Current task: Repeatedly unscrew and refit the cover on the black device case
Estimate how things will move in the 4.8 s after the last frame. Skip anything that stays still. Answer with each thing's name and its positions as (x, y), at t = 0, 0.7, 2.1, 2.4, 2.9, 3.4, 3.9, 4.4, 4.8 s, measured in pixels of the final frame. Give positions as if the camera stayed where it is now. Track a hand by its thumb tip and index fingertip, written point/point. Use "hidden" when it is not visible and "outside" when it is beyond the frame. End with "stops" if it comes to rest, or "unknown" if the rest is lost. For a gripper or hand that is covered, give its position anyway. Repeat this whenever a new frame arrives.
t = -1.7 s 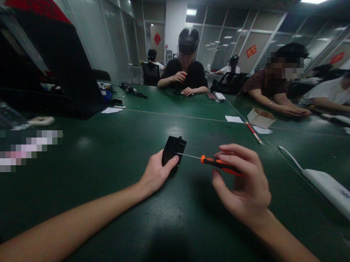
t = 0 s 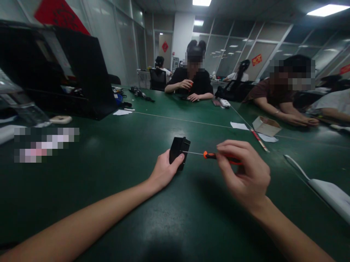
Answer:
black device case with circuit board: (176, 151) (173, 148) (179, 172) (179, 171) (180, 171) (180, 171) (180, 170) (180, 176) (180, 177)
black case cover: (183, 154) (176, 150) (181, 170) (180, 169) (180, 169) (180, 169) (180, 168) (181, 174) (181, 175)
orange and black screwdriver: (214, 156) (202, 168) (214, 173) (219, 172) (220, 171) (219, 173) (205, 177) stops
left hand: (184, 154)/(182, 159) (175, 146)/(180, 153) (188, 181)/(184, 166) (187, 179)/(183, 166) (187, 178)/(185, 165) (188, 178)/(185, 165) (188, 176)/(186, 164) (183, 187)/(187, 169) (182, 186)/(185, 168)
right hand: (218, 158)/(216, 152) (201, 170)/(196, 162) (205, 174)/(213, 177) (212, 171)/(221, 173) (211, 171)/(222, 174) (210, 173)/(220, 176) (197, 179)/(203, 179) (204, 175)/(199, 170) (207, 176)/(202, 170)

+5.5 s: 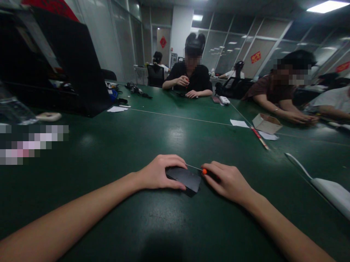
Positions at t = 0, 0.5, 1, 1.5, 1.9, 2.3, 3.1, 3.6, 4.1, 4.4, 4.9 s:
black device case with circuit board: (182, 180) (181, 180) (188, 179) (186, 178) (188, 177) (197, 168) (204, 173) (199, 172) (198, 173) stops
black case cover: (183, 178) (182, 178) (186, 174) (189, 163) (166, 155) (178, 169) (174, 167) (185, 173) (188, 175) stops
orange and black screwdriver: (208, 173) (209, 166) (220, 172) stops
left hand: (184, 193)/(189, 170) (185, 192)/(191, 171) (185, 186)/(187, 166) (181, 158)/(184, 157) (165, 142)/(167, 145) (176, 150)/(181, 150) (180, 156)/(184, 155) (188, 169)/(190, 160) (192, 170)/(186, 161) (195, 175)/(189, 161) (193, 170)/(190, 162)
right hand: (206, 176)/(201, 169) (202, 179)/(201, 166) (198, 184)/(195, 169) (198, 178)/(203, 155) (191, 186)/(189, 172) (196, 175)/(204, 167) (205, 166)/(195, 162) (199, 172)/(197, 155) (194, 179)/(196, 154) (193, 183)/(195, 156) (194, 182)/(196, 156)

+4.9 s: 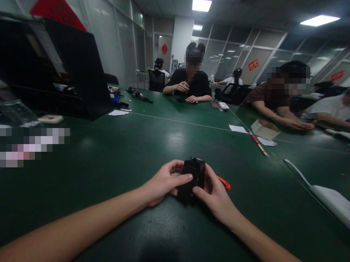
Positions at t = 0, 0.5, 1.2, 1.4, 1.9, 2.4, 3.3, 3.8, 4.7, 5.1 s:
black device case with circuit board: (196, 180) (195, 181) (195, 185) (195, 184) (192, 193) (197, 190) (193, 194) (195, 199) (185, 174) (187, 175)
black case cover: (189, 182) (190, 185) (194, 192) (194, 193) (192, 199) (198, 191) (194, 196) (196, 199) (186, 172) (188, 176)
left hand: (193, 176)/(189, 168) (193, 176)/(194, 167) (198, 192)/(198, 171) (199, 193)/(193, 178) (197, 187)/(196, 169) (206, 232)/(195, 159) (188, 174)/(197, 166) (192, 174)/(200, 170) (188, 169)/(180, 152) (195, 179)/(194, 170)
right hand: (193, 187)/(196, 161) (196, 190)/(196, 161) (200, 194)/(192, 162) (194, 194)/(191, 163) (193, 190)/(187, 168) (196, 178)/(189, 169) (192, 185)/(186, 170) (189, 188)/(183, 178) (196, 180)/(189, 166) (190, 190)/(184, 168)

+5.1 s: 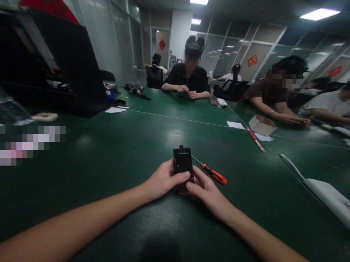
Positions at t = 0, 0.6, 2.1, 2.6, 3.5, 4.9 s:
black device case with circuit board: (183, 170) (183, 169) (167, 148) stops
black case cover: (185, 171) (183, 169) (170, 150) (172, 151) stops
orange and black screwdriver: (208, 170) (208, 170) (198, 176) (199, 181) (197, 182) (202, 185)
left hand: (191, 173)/(191, 165) (192, 172)/(192, 164) (175, 148)/(172, 149) (176, 151)/(171, 150) (178, 154)/(171, 151) (177, 151)/(171, 151)
right hand: (186, 184)/(181, 164) (183, 183)/(181, 163) (197, 178)/(188, 169) (191, 175)/(184, 170) (193, 183)/(184, 172) (198, 177)/(188, 172)

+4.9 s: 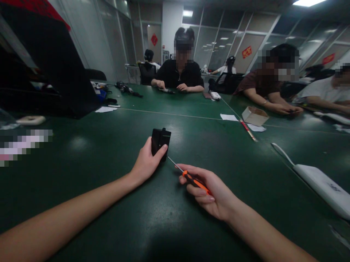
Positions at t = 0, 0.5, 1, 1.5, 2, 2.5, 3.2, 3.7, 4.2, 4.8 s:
black case cover: (164, 147) (167, 148) (168, 148) (164, 147) (161, 147) (165, 148) (168, 148) (170, 149) stops
orange and black screwdriver: (190, 177) (191, 177) (187, 177) (187, 172) (190, 167) (187, 169) (188, 173) (190, 172) stops
left hand: (166, 145)/(161, 146) (169, 150)/(161, 146) (169, 150)/(162, 147) (167, 147)/(162, 148) (164, 144)/(161, 146) (167, 147)/(163, 147) (169, 150)/(164, 146) (169, 153)/(164, 146) stops
right hand: (187, 170)/(178, 166) (188, 171)/(180, 166) (182, 177)/(173, 167) (186, 177)/(177, 164) (185, 162)/(180, 157) (184, 164)/(177, 158) (184, 166)/(176, 161) (186, 168)/(178, 163) (192, 174)/(180, 166) (187, 166)/(177, 162)

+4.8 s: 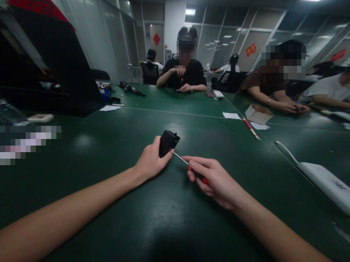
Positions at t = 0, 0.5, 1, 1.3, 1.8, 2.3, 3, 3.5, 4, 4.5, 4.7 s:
black device case with circuit board: (167, 144) (167, 144) (168, 144) (167, 144) (167, 144) (177, 151) (175, 168) stops
black case cover: (174, 146) (174, 146) (175, 146) (174, 145) (173, 146) (179, 151) (176, 166) stops
orange and black screwdriver: (193, 169) (191, 166) (193, 164) (193, 165) (195, 161) (192, 162) (201, 153) (212, 161) (213, 164) (213, 163) (209, 169)
left hand: (173, 150)/(167, 145) (172, 150)/(165, 144) (173, 149)/(166, 144) (171, 149)/(166, 135) (171, 148)/(168, 140) (175, 149)/(182, 144) (182, 175)/(181, 161) (180, 170)/(179, 159) stops
right hand: (189, 161)/(179, 158) (189, 169)/(181, 158) (191, 167)/(187, 157) (188, 160)/(182, 163) (195, 165)/(186, 156) (180, 163)/(179, 158) (200, 156)/(193, 151) (212, 163)/(210, 161) (210, 167)/(211, 166) (213, 167)/(214, 169) (207, 171)/(206, 173)

